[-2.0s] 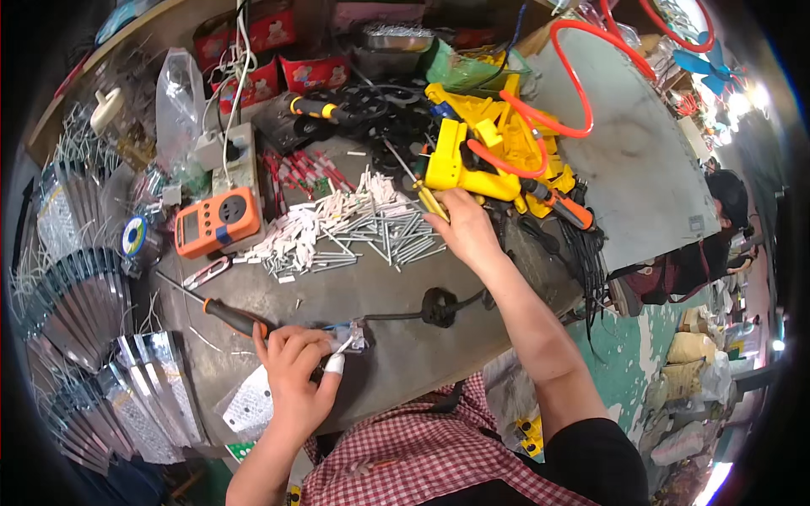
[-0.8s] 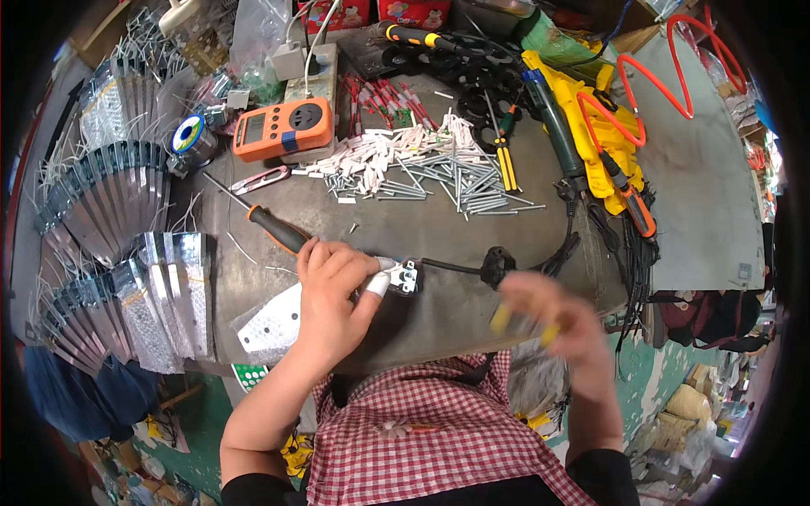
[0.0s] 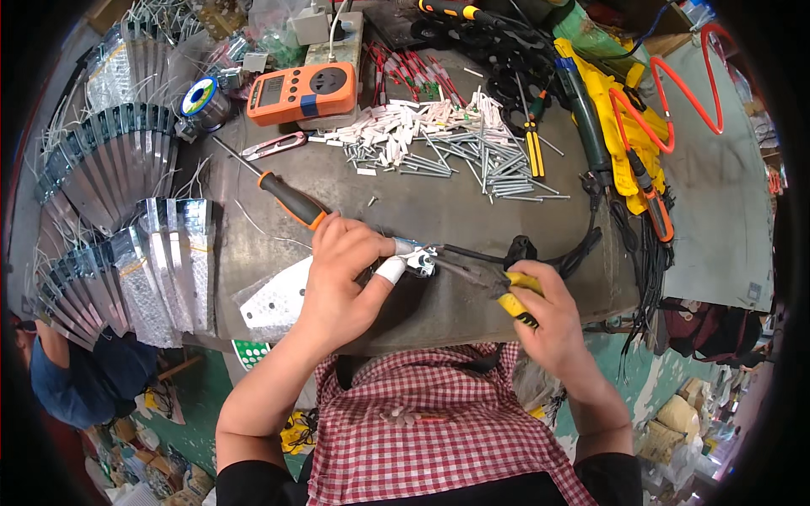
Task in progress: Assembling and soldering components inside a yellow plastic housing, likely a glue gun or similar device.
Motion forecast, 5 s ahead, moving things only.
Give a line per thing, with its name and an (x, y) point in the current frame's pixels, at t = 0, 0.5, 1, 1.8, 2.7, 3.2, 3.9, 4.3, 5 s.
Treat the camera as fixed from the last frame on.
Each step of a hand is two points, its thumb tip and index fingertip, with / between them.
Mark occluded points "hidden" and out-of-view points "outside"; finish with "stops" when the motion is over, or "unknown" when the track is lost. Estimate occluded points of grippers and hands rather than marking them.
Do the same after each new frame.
yellow-handled long-nose pliers: (501, 287) (490, 275) (496, 272) (515, 268) (526, 267) (524, 282) (509, 300) (518, 305) (505, 320)
small metal thermostat switch: (418, 259) (421, 257) (425, 260) (427, 262) (428, 277) (428, 272) (427, 273) (428, 270) (431, 284)
bubble-wrapped metal heating plate: (286, 296) (288, 291) (288, 294) (291, 293) (292, 293) (292, 296) (299, 293) (306, 288) (304, 288)
left hand: (390, 270)/(393, 253) (398, 270)/(398, 257) (401, 274)/(402, 260) (386, 287)/(403, 277) (403, 301)/(410, 286) (406, 312)/(417, 288) (413, 308)/(417, 295) (402, 315)/(413, 295) (402, 309)/(410, 289)
right hand: (514, 323)/(509, 293) (519, 315)/(504, 279) (535, 300)/(516, 273) (547, 285)/(533, 266) (563, 277)/(557, 259) (552, 297)/(548, 277) (547, 319)/(528, 296) (546, 333)/(532, 310) (524, 347)/(514, 323)

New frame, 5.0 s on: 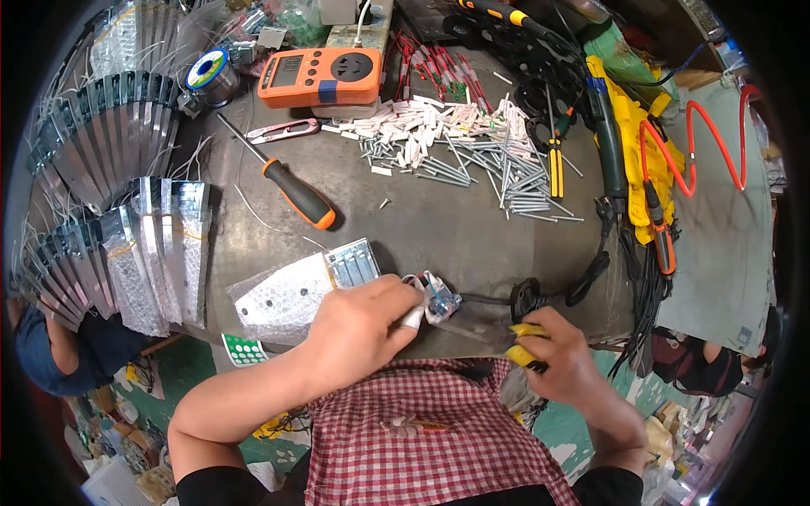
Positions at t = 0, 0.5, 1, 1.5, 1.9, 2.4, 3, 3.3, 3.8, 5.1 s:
yellow-handled long-nose pliers: (506, 340) (500, 342) (516, 329) (557, 235) (506, 279) (519, 270) (583, 156) stops
small yellow and black screwdriver: (554, 153) (554, 153) (554, 153) (554, 153) (554, 153) (554, 153) (554, 153) (554, 153) (554, 153) (528, 211)
small metal thermostat switch: (438, 299) (436, 301) (437, 307) (433, 283) (432, 283) (435, 281) (438, 282) (433, 284) (431, 288) (432, 292)
bubble-wrapped metal heating plate: (304, 291) (304, 291) (308, 289) (296, 272) (297, 271) (296, 270) (294, 270) (287, 283) (287, 276) (278, 277)
left hand: (405, 321)/(415, 302) (404, 320)/(410, 300) (404, 327)/(411, 314) (395, 308)/(401, 292) (395, 298)/(397, 282) (395, 289)/(403, 268) (409, 284)/(409, 266) (403, 271)/(415, 253) (370, 280)/(376, 273) (379, 269)/(382, 237)
right hand: (520, 367)/(514, 343) (513, 359)/(509, 342) (537, 351)/(531, 330) (584, 276)/(572, 250) (533, 300)/(513, 269) (547, 308)/(533, 279) (451, 261)/(448, 233) (432, 270)/(442, 261) (441, 277)/(455, 267) (534, 228)/(527, 193)

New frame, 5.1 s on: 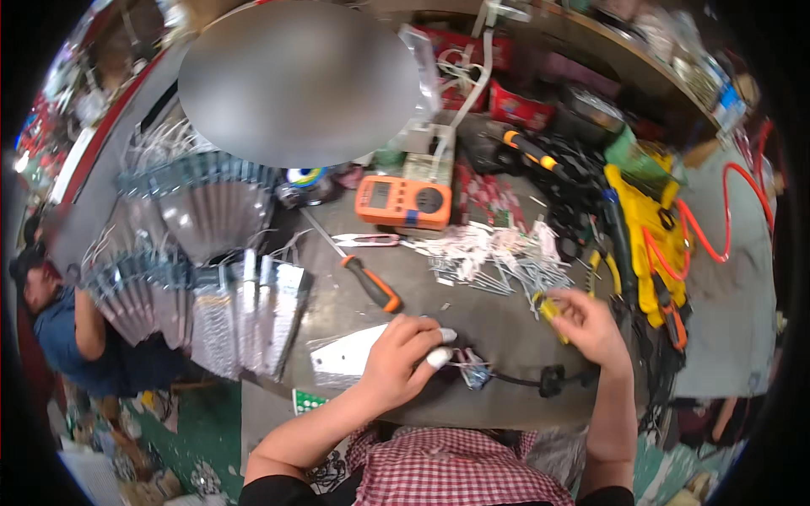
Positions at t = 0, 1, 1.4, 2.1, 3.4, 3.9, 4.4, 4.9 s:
small yellow and black screwdriver: (547, 311) (305, 247) stops
pink thread snips: (367, 239) (513, 318) (485, 398) (474, 383) (563, 294) stops
left hand: (436, 355)/(441, 332) (427, 365)/(436, 341) (444, 381)/(449, 367) (443, 378)/(449, 368) (437, 371)/(440, 361) (437, 370)/(441, 361) (447, 351)/(446, 339) (443, 372)/(462, 352)
right hand: (553, 324)/(548, 297) (508, 321)/(502, 321) (494, 386)/(464, 398) (482, 379)/(462, 397) (461, 375)/(466, 367) (482, 371)/(486, 361) (472, 384)/(487, 352) (470, 403)/(481, 358)

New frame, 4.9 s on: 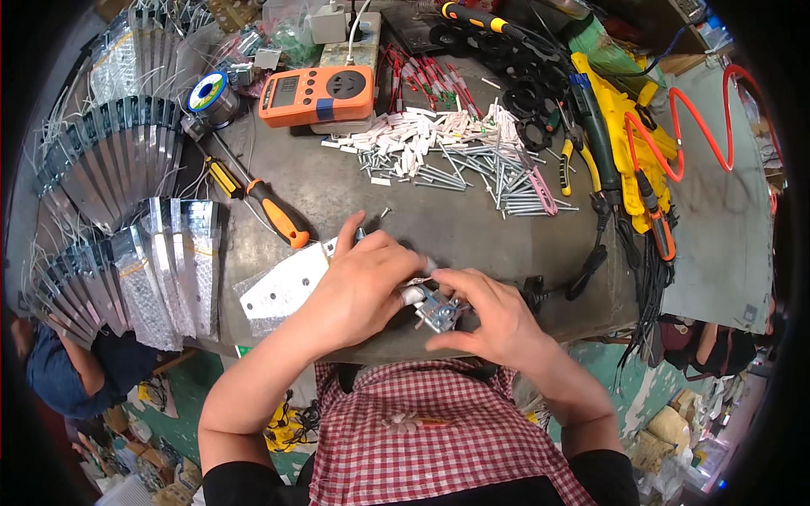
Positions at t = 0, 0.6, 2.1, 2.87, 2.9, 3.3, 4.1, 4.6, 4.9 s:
bubble-wrapped metal heating plate: (291, 283) (294, 284) (287, 275) (294, 267) (293, 266) (291, 277) (285, 281) (291, 282) (292, 287)
black power cord with plug: (533, 292) (521, 259) (496, 255) (482, 243) (482, 242) (483, 243) (487, 241) (496, 215) (516, 239)
left hand: (398, 294)/(417, 267) (408, 279)/(412, 244) (413, 291)/(433, 272) (402, 287)/(414, 271) (405, 288)/(419, 271) (404, 309)/(416, 301) (394, 297)/(413, 277) (397, 296)/(411, 277) (407, 302)/(414, 281)
right hand: (435, 331)/(440, 272) (461, 305)/(466, 272) (425, 336)/(447, 261) (429, 332)/(458, 246) (430, 328)/(460, 244) (446, 303)/(435, 251) (424, 336)/(443, 256) (477, 231)/(473, 219) (460, 30)/(474, 17)

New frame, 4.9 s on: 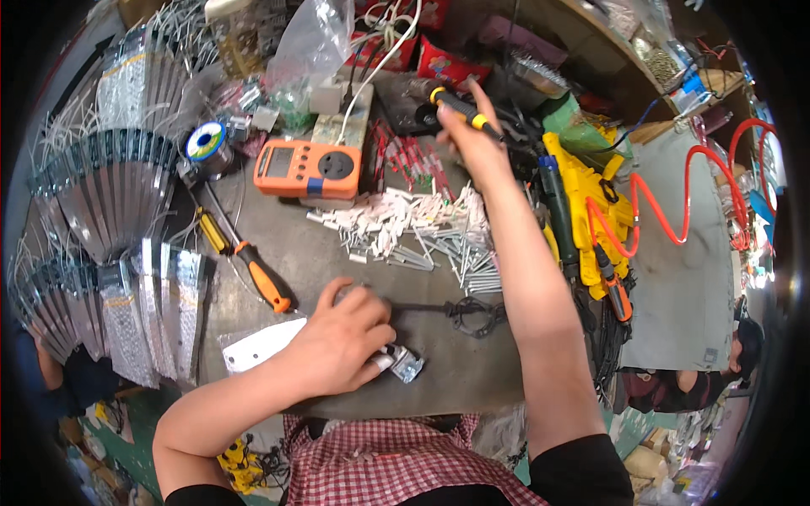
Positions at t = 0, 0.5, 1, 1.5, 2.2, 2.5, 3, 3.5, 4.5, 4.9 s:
yellow and black soldering iron: (461, 109) (486, 253) (443, 287) (436, 286) (452, 290) (455, 292) (455, 293) (454, 291) (459, 291) (455, 298)
left hand: (374, 365)/(381, 347) (367, 352)/(368, 341) (359, 352)/(372, 343) (370, 357)/(373, 344) (365, 351)/(378, 345) (365, 352)/(381, 347) (370, 352)/(379, 345) (368, 355)/(375, 346) (366, 346)/(372, 332) (363, 355)/(366, 343)
right hand: (440, 113)/(454, 97) (524, 209)/(500, 229) (467, 241)/(460, 261) (454, 245)/(451, 268) (469, 252)/(463, 269) (474, 254)/(468, 273) (469, 257)/(464, 274) stops

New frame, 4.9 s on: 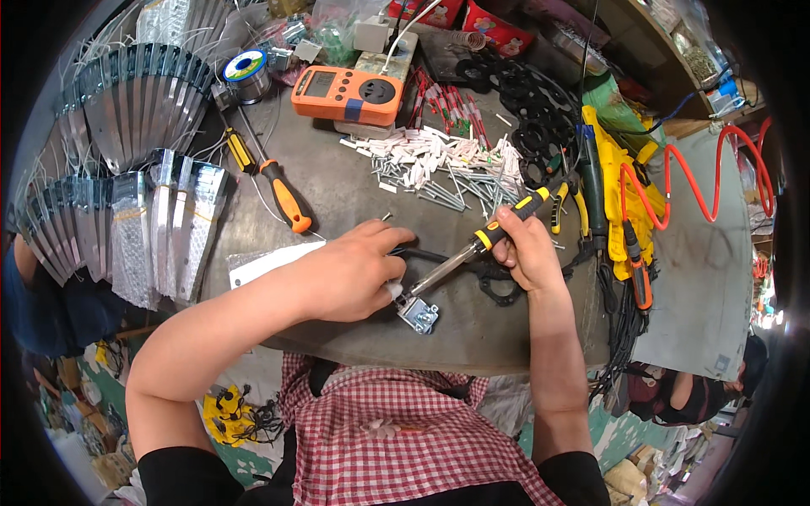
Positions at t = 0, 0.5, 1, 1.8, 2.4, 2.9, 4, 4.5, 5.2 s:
yellow and black soldering iron: (491, 234) (489, 234) (488, 236) (484, 240) (487, 243) (591, 164) (497, 57) stops
small metal thermostat switch: (418, 314) (415, 323) (414, 323) (414, 323) (416, 323) (409, 309) (507, 332) (572, 190) hidden
bubble-wrapped metal heating plate: (283, 263) (283, 263) (284, 264) (284, 267) (286, 268) (287, 272) (297, 276) (299, 284) hidden
left hand: (382, 293)/(388, 280) (383, 295)/(393, 285) (386, 292)/(393, 284) (370, 286)/(387, 285) (372, 289)/(390, 287) (399, 276)/(398, 260) (338, 309)/(357, 247) (339, 319)/(357, 259) (353, 230)/(354, 191)
right hand: (502, 205)/(492, 226) (497, 205)/(487, 226) (496, 208)/(486, 230) (493, 213)/(483, 234) (492, 219)/(485, 237) (609, 158)/(589, 158) (495, 345)/(507, 286) (564, 202)/(570, 171) (484, 199)/(524, 161)

